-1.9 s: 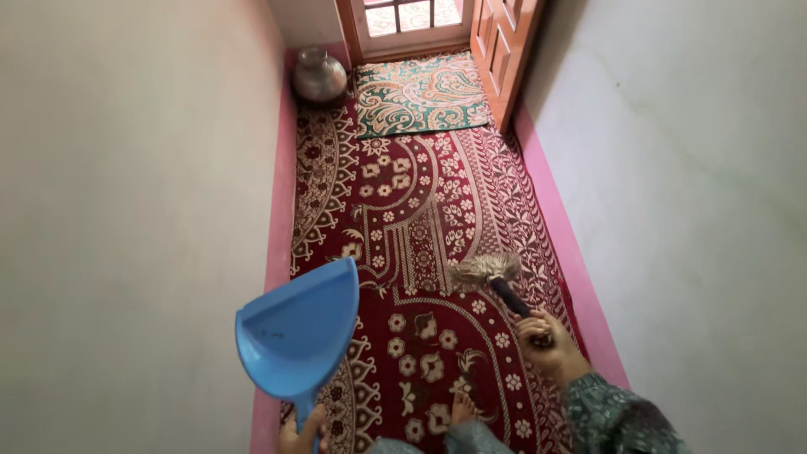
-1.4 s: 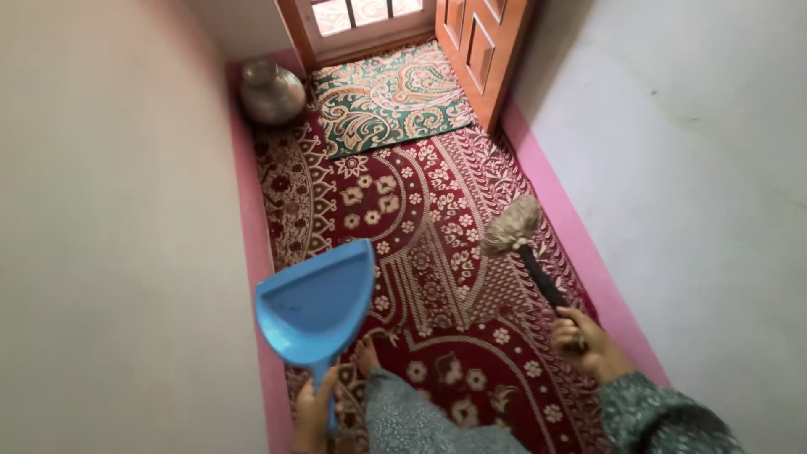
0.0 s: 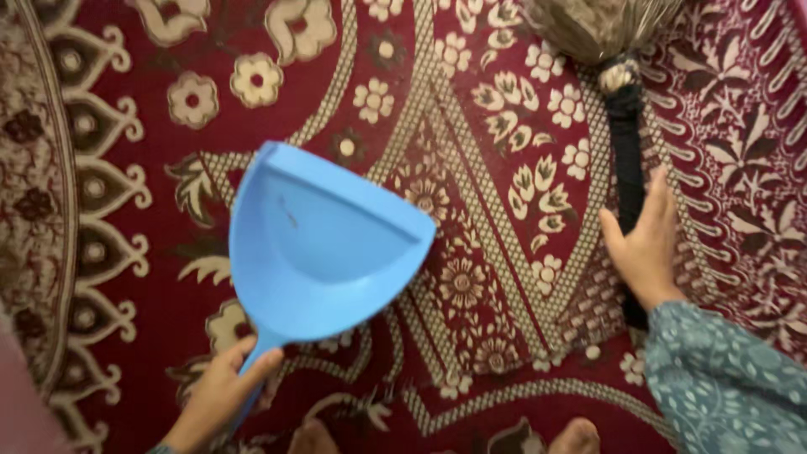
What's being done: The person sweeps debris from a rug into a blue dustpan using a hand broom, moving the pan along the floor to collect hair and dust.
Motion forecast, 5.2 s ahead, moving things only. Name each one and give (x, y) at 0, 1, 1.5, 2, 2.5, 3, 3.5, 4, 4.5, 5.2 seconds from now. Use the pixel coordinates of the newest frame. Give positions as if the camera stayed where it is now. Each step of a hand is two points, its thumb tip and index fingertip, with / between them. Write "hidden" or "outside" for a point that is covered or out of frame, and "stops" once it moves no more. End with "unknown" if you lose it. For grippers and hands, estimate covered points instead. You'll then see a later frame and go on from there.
blue plastic dustpan: (318, 256) (319, 319) (315, 315) (314, 314) (315, 309) (322, 314) (319, 319) (304, 298) (298, 323) (307, 311)
straw hand broom with black handle: (618, 82) (439, 304) (462, 259) (428, 242) (485, 300) (468, 310) (451, 296) (435, 226) (415, 302) (430, 304)
left hand: (274, 351)/(276, 357) (282, 349)/(270, 329) (266, 358)/(257, 337) (260, 364)/(250, 347) (257, 361)/(256, 335) (259, 367)/(254, 340) (261, 370)/(254, 354) (251, 362)/(242, 354) (256, 365)/(247, 343) (250, 367)/(246, 341)
right hand: (602, 217)/(662, 174) (481, 359)/(485, 317) (502, 323)/(496, 292) (465, 293)/(468, 255) (520, 376)/(525, 327) (505, 373)/(517, 332) (484, 368)/(482, 328) (466, 276)/(473, 256) (469, 362)/(459, 328) (476, 359)/(471, 335)

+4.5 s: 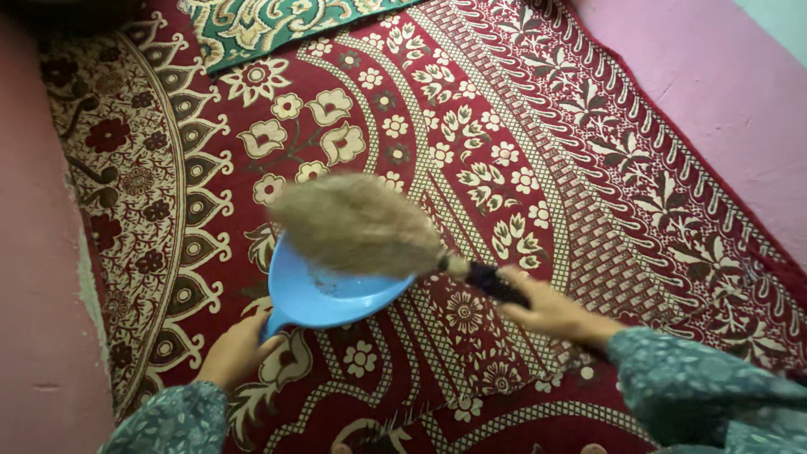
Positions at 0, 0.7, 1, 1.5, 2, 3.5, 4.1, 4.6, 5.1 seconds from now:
blue plastic dustpan: (332, 284) (341, 274) (340, 292) (333, 291) (276, 342) stops
straw hand broom with black handle: (444, 262) (453, 270) (433, 288) (430, 275) (455, 265) (533, 229) (560, 198) (539, 210) (465, 232)
left hand: (281, 339)/(270, 319) (273, 343)/(267, 318) (273, 345)/(267, 313) (273, 352)/(266, 324) (260, 217)/(295, 216) (308, 225)/(306, 253) (329, 281)/(309, 288) (332, 215)/(307, 191) (263, 154)/(279, 180)
right hand: (503, 314)/(488, 285) (503, 320)/(495, 298) (497, 333)/(485, 312) (490, 322)/(480, 298) (512, 334)/(503, 324) (567, 278)/(584, 263) (591, 247)/(618, 233) (580, 252)/(605, 236) (528, 266)/(526, 232)

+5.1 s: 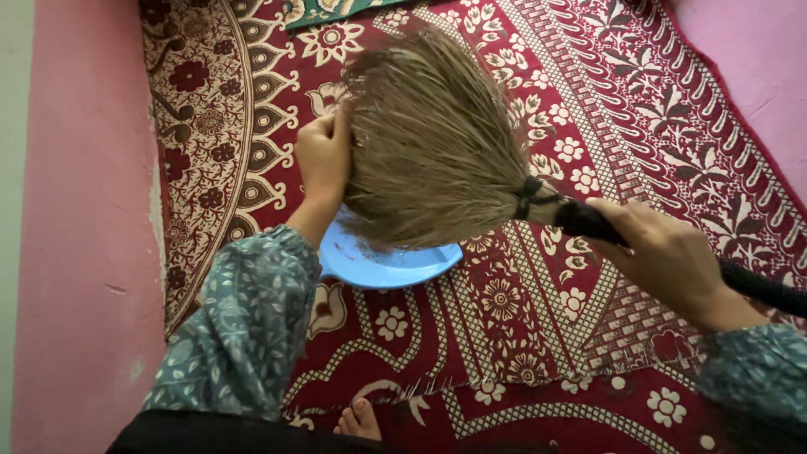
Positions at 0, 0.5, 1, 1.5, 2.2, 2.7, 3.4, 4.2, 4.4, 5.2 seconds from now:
straw hand broom with black handle: (527, 198) (585, 209) (608, 192) (559, 213) (598, 204) (608, 209) (722, 155) (685, 155) (678, 156) (633, 163)
left hand: (343, 98)/(351, 129) (303, 121)/(306, 160) (332, 239)/(320, 203) (354, 165)/(345, 164) (349, 151)/(351, 177) (353, 174)/(343, 200) (308, 181)/(302, 204) (314, 159)/(299, 200) (281, 147)/(277, 201) (333, 141)/(324, 186)
right hand: (589, 239)/(592, 203) (638, 250)/(635, 220) (653, 245)/(662, 217) (609, 261)/(599, 258) (651, 249)/(638, 254) (666, 257)/(659, 262) (752, 217)/(748, 233) (712, 213)/(703, 219) (705, 210)/(699, 218) (666, 215)/(658, 219)

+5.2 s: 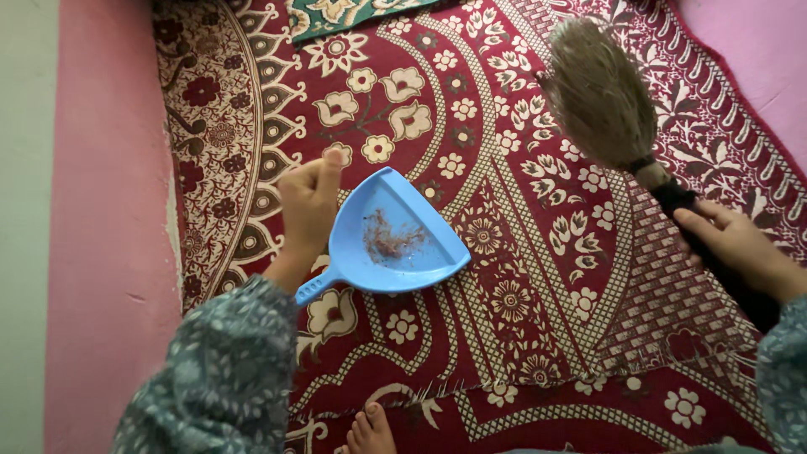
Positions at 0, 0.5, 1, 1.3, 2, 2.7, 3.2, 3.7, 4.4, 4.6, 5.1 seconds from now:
blue plastic dustpan: (390, 240) (390, 240) (390, 240) (390, 240) (390, 240) (371, 273) (366, 289) (364, 288) (333, 298) (309, 305) (315, 302)
straw hand broom with black handle: (643, 164) (644, 175) (646, 172) (640, 172) (628, 177) (685, 253) (500, 293) (579, 101) (434, 107) (401, 111) (472, 255)
left hand: (331, 153)/(323, 198) (383, 212)/(377, 183) (397, 190)/(393, 175) (390, 200)/(384, 169) (379, 201)/(360, 142) (307, 334)/(306, 309) (320, 336)/(313, 320) (304, 368)/(293, 346) (293, 387)/(278, 377) (284, 397)/(268, 388) (285, 390)/(275, 380)
right hand: (678, 218)/(671, 222) (683, 227)/(678, 230) (682, 226)/(679, 231) (679, 227)/(678, 234) (670, 231)/(668, 233) (670, 305)/(715, 273) (549, 334)/(537, 281) (584, 150)/(599, 106) (474, 148)/(469, 115) (434, 148)/(423, 105) (527, 290)/(507, 239)

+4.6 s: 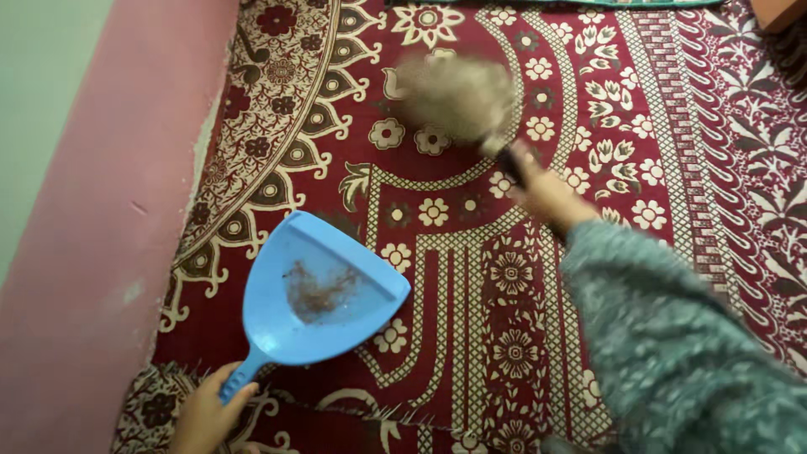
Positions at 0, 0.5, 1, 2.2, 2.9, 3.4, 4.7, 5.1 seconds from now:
blue plastic dustpan: (317, 296) (322, 292) (408, 316) (297, 170) (235, 184) (206, 199) (316, 267) (350, 258)
straw hand broom with black handle: (492, 143) (506, 330) (684, 345) (525, 436) outside (596, 258) (525, 424) (654, 288)
left hand: (256, 384)/(244, 366) (260, 373)/(255, 357) (326, 372)/(326, 342) (271, 297)/(260, 286) (228, 317)/(213, 296) (198, 342)/(182, 320) (289, 346)/(267, 331) (411, 314)/(400, 292)
right hand: (511, 195)/(519, 145) (552, 398)/(551, 330) (670, 417)/(713, 371) outside/(568, 417) outside (589, 312)/(618, 271) outside/(563, 407) (660, 333)/(681, 300)

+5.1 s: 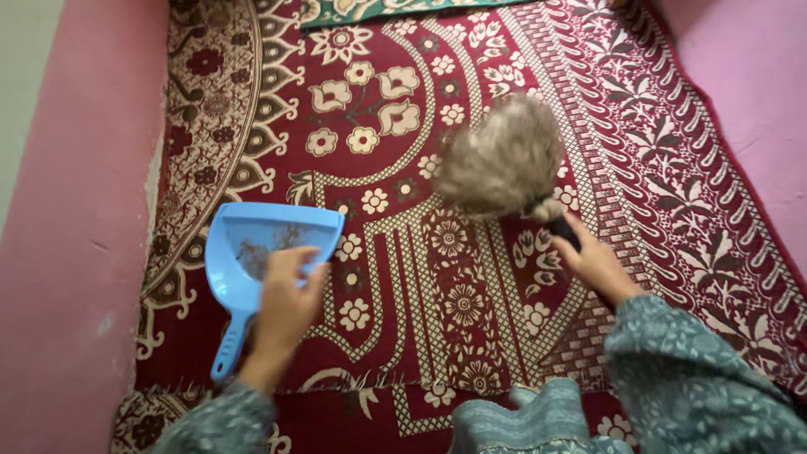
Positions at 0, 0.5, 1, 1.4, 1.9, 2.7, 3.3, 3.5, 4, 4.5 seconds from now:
blue plastic dustpan: (261, 259) (261, 259) (261, 259) (261, 259) (261, 259) (261, 259) (261, 259) (261, 259) (333, 226) (327, 215)
straw hand broom with black handle: (540, 204) (514, 141) (448, 361) (446, 186) (590, 393) (457, 62) (567, 97) (581, 89) (461, 168) (497, 165)
left hand: (326, 266)/(314, 251) (463, 237)/(451, 199) (355, 380)/(382, 344) (380, 249)/(385, 200) (495, 389)/(518, 349) (432, 157)/(416, 153) (316, 246)/(276, 208) (276, 301)/(211, 281) (288, 295)/(282, 278) (277, 272)/(269, 254)
right hand: (552, 239)/(562, 209) (570, 196)/(555, 180) outside/(806, 266) outside/(806, 285) outside (559, 271)/(547, 251) (566, 216)/(584, 195) (586, 192)/(616, 157) (516, 248)/(514, 202) (548, 275)/(563, 231)

